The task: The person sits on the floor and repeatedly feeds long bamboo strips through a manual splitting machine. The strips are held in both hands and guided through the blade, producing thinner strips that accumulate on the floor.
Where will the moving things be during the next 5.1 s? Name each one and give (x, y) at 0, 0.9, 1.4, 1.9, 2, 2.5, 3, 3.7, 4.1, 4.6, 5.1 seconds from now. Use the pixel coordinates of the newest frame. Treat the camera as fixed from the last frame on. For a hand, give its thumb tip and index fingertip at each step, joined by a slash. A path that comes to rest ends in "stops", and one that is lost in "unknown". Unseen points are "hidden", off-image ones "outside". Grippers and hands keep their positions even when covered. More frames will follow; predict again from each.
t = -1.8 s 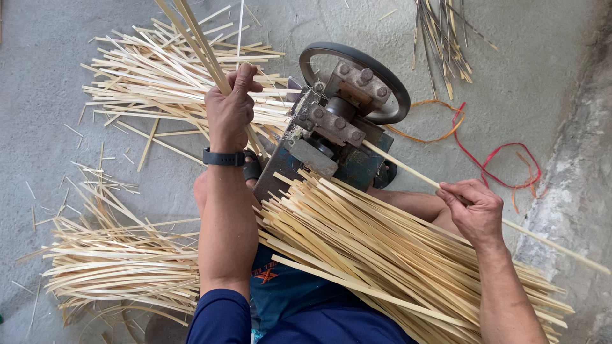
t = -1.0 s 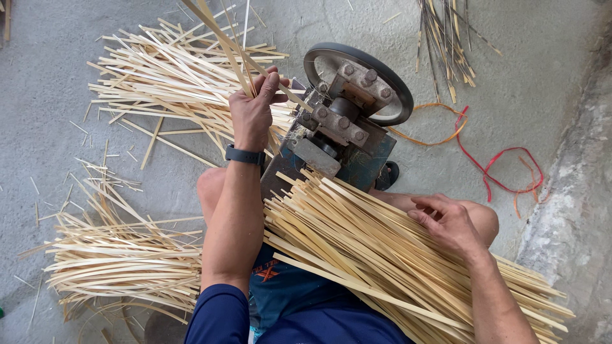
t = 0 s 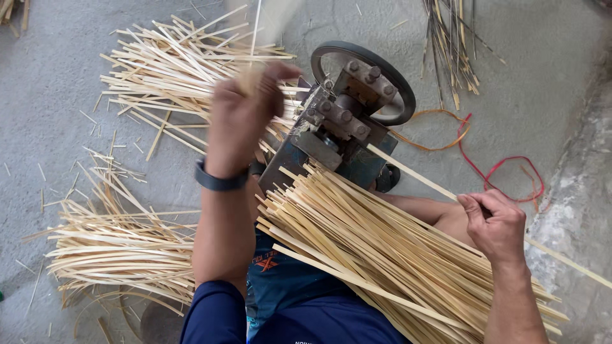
bunch of thin split bamboo strips: (251, 72) (235, 69) (239, 76) (237, 76) (236, 72) (249, 71) (203, 62) (221, 65) (236, 67) (245, 71) (218, 68)
long bamboo strip: hidden hidden hidden (489, 222) (486, 224) (355, 143) hidden hidden hidden hidden hidden
long bamboo strip: hidden hidden hidden hidden hidden hidden hidden (481, 213) (448, 205) (266, 72) hidden
left hand: (275, 78)/(293, 81) (262, 61)/(276, 71) (262, 61)/(275, 70) (265, 63)/(276, 72) (270, 67)/(278, 74) (284, 73)/(289, 75) (224, 55)/(236, 46) (220, 54)/(252, 63) (274, 70)/(273, 71) (272, 64)/(280, 67) (236, 58)/(246, 68)
right hand: (459, 194)/(465, 195) (410, 238)/(411, 225) (408, 240)/(411, 235) (468, 211)/(466, 204) (444, 200)/(445, 193) (409, 182)/(408, 172) (406, 234)/(406, 227) (459, 206)/(462, 201) (406, 186)/(405, 173) (409, 221)/(409, 216) (435, 197)/(435, 189)

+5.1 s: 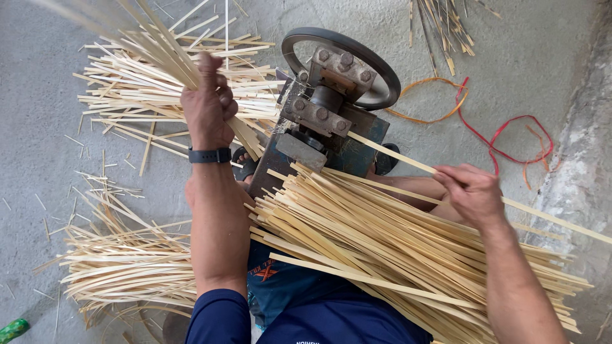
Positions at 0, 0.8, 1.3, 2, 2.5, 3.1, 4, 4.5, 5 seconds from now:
bunch of thin split bamboo strips: (186, 73) (212, 69) (194, 71) (205, 67) (172, 70) (216, 75) (177, 68) (210, 70) (187, 61)
long bamboo strip: (478, 191) (226, 63) hidden hidden hidden hidden hidden hidden hidden
long bamboo strip: hidden (450, 195) (436, 174) (234, 69) (208, 73) hidden hidden hidden hidden
long bamboo strip: hidden hidden hidden hidden (441, 203) (398, 156) hidden hidden hidden
long bamboo strip: hidden hidden hidden hidden hidden hidden (483, 192) (283, 93) (217, 75)
left hand: (203, 59)/(218, 67) (232, 58)/(251, 61) (227, 60)/(234, 69) (226, 56)/(242, 58) (185, 53)/(209, 56) (256, 70)/(253, 68) (195, 61)/(217, 66) (259, 65)/(237, 66) (210, 57)/(222, 58)
right hand: (435, 175)/(435, 166) (434, 196)/(431, 188) (413, 168)/(413, 159) (416, 208)/(416, 208) (431, 207)/(427, 196) (416, 172)/(417, 159) (423, 173)/(427, 162) (415, 197)/(412, 181) (431, 202)/(432, 198)

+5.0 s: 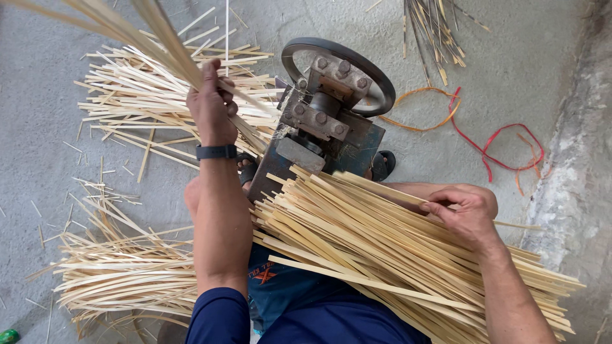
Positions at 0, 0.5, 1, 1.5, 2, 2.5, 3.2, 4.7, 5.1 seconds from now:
bunch of thin split bamboo strips: (186, 69) (204, 74) (226, 70) (163, 72) (223, 76) (193, 68) (174, 76) (183, 74) (206, 73)
long bamboo strip: (435, 205) (473, 198) (279, 101) hidden hidden hidden hidden hidden hidden
long bamboo strip: hidden hidden hidden (475, 195) (326, 129) (226, 81) hidden hidden hidden
long bamboo strip: hidden hidden hidden hidden hidden hidden hidden (468, 199) (389, 161)
left hand: (209, 65)/(220, 67) (231, 64)/(238, 74) (251, 69)/(263, 74) (191, 66)/(212, 72) (257, 69)/(261, 78) (210, 57)/(232, 62) (194, 61)/(191, 50) (198, 67)/(215, 74) (242, 75)/(239, 74)
right hand: (426, 205)/(426, 201) (400, 175)/(397, 165) (412, 208)/(412, 194) (417, 176)/(421, 165) (416, 196)/(422, 188) (407, 212)/(406, 201) (452, 184)/(455, 177) (451, 192)/(451, 187) (427, 183)/(423, 170)

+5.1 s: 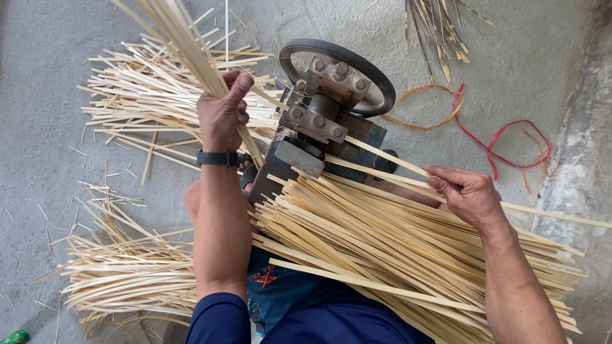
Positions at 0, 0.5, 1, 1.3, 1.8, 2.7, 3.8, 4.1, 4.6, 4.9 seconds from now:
bunch of thin split bamboo strips: (208, 75) (214, 73) (190, 77) (227, 71) (156, 75) (210, 74) (172, 72) (203, 77) (218, 74) (175, 67)
long bamboo strip: (392, 159) (226, 79) hidden hidden hidden hidden hidden hidden hidden hidden
long bamboo strip: (464, 197) (475, 190) (380, 152) (270, 91) hidden hidden hidden hidden hidden hidden
long bamboo strip: hidden (451, 202) (455, 203) (450, 202) (437, 220) (378, 154) hidden hidden hidden hidden
long bamboo strip: hidden hidden hidden hidden hidden hidden (478, 195) (374, 154) (227, 78) hidden
left hand: (244, 75)/(241, 74) (237, 69)/(246, 76) (216, 69)/(222, 74) (252, 70)/(259, 75) (177, 69)/(193, 69) (248, 75)/(249, 75) (202, 65)/(213, 73) (243, 74)/(240, 82) (242, 68)/(253, 75) (198, 62)/(218, 70)
right hand: (431, 180)/(427, 168) (447, 179)/(448, 172) (403, 168)/(406, 157) (419, 192)/(420, 184) (427, 212)/(423, 202) (415, 179)/(417, 170) (454, 190)/(458, 183) (425, 184)/(426, 173) (420, 206)/(419, 203) (443, 199)/(441, 194)

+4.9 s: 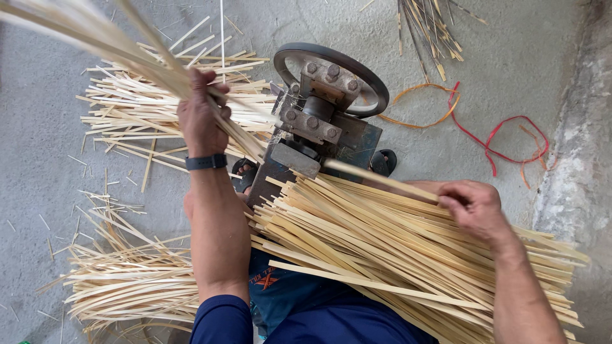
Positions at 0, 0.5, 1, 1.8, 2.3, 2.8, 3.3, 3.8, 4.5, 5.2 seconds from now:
bunch of thin split bamboo strips: (170, 76) (191, 85) (219, 83) (172, 83) (184, 83) (166, 87) (228, 89) (167, 81) (189, 85) (216, 86)
long bamboo strip: (454, 204) (418, 177) (262, 95) hidden hidden hidden hidden hidden hidden hidden
long bamboo strip: hidden hidden hidden (381, 159) (213, 78) hidden hidden hidden hidden hidden
long bamboo strip: hidden hidden hidden hidden hidden hidden (443, 142) (450, 185) hidden hidden
long bamboo strip: hidden hidden hidden hidden hidden hidden hidden hidden (459, 187) (369, 154)
left hand: (193, 71)/(213, 77) (221, 78)/(227, 85) (251, 86)/(253, 79) (206, 79)/(209, 85) (219, 78)/(219, 81) (195, 88)/(206, 94) (267, 135)/(272, 134) (208, 80)/(210, 88) (218, 78)/(221, 82) (248, 82)/(252, 86)
right hand: (440, 198)/(437, 194) (409, 173)/(408, 169) (415, 206)/(415, 201) (411, 180)/(410, 166) (421, 208)/(421, 201) (422, 195)/(422, 179) (387, 154)/(388, 146) (385, 162)/(385, 156) (425, 185)/(426, 179) (401, 178)/(404, 163)

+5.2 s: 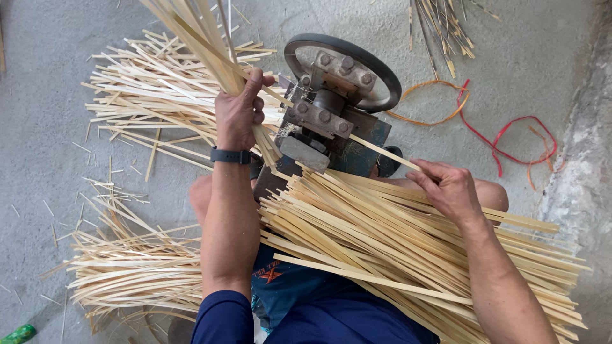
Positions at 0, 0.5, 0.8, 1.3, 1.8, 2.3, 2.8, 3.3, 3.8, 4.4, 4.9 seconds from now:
bunch of thin split bamboo strips: (225, 75) (188, 69) (184, 69) (213, 70) (204, 67) (176, 67) (211, 69) (160, 74) (183, 71) (216, 68) (184, 67)
long bamboo strip: (378, 149) (227, 80) hidden hidden hidden hidden hidden hidden hidden hidden hidden
long bamboo strip: hidden (468, 198) (480, 188) (395, 154) (230, 74) hidden hidden hidden hidden hidden hidden
long bamboo strip: hidden hidden hidden hidden (457, 200) (468, 186) (260, 86) (192, 64) hidden hidden hidden
long bamboo strip: hidden hidden hidden hidden hidden hidden hidden (445, 201) (469, 188) (242, 78) hidden
long bamboo strip: hidden hidden hidden hidden hidden hidden hidden hidden (455, 202) (455, 203) (470, 185)
left hand: (258, 71)/(261, 76) (208, 60)/(225, 66) (215, 62)/(222, 71) (253, 69)/(253, 67) (228, 62)/(240, 67) (211, 66)/(216, 73) (240, 63)/(247, 69) (184, 61)/(199, 64) (203, 64)/(216, 72) (244, 63)/(256, 69) (220, 62)/(221, 69)
right hand: (410, 175)/(413, 160) (450, 197)/(450, 190) (455, 181)/(457, 173) (424, 178)/(422, 164) (432, 200)/(431, 193) (439, 179)/(438, 170) (418, 207)/(418, 202) (438, 203)/(441, 195) (428, 174)/(428, 165) (425, 196)/(425, 188) (413, 168)/(414, 156)

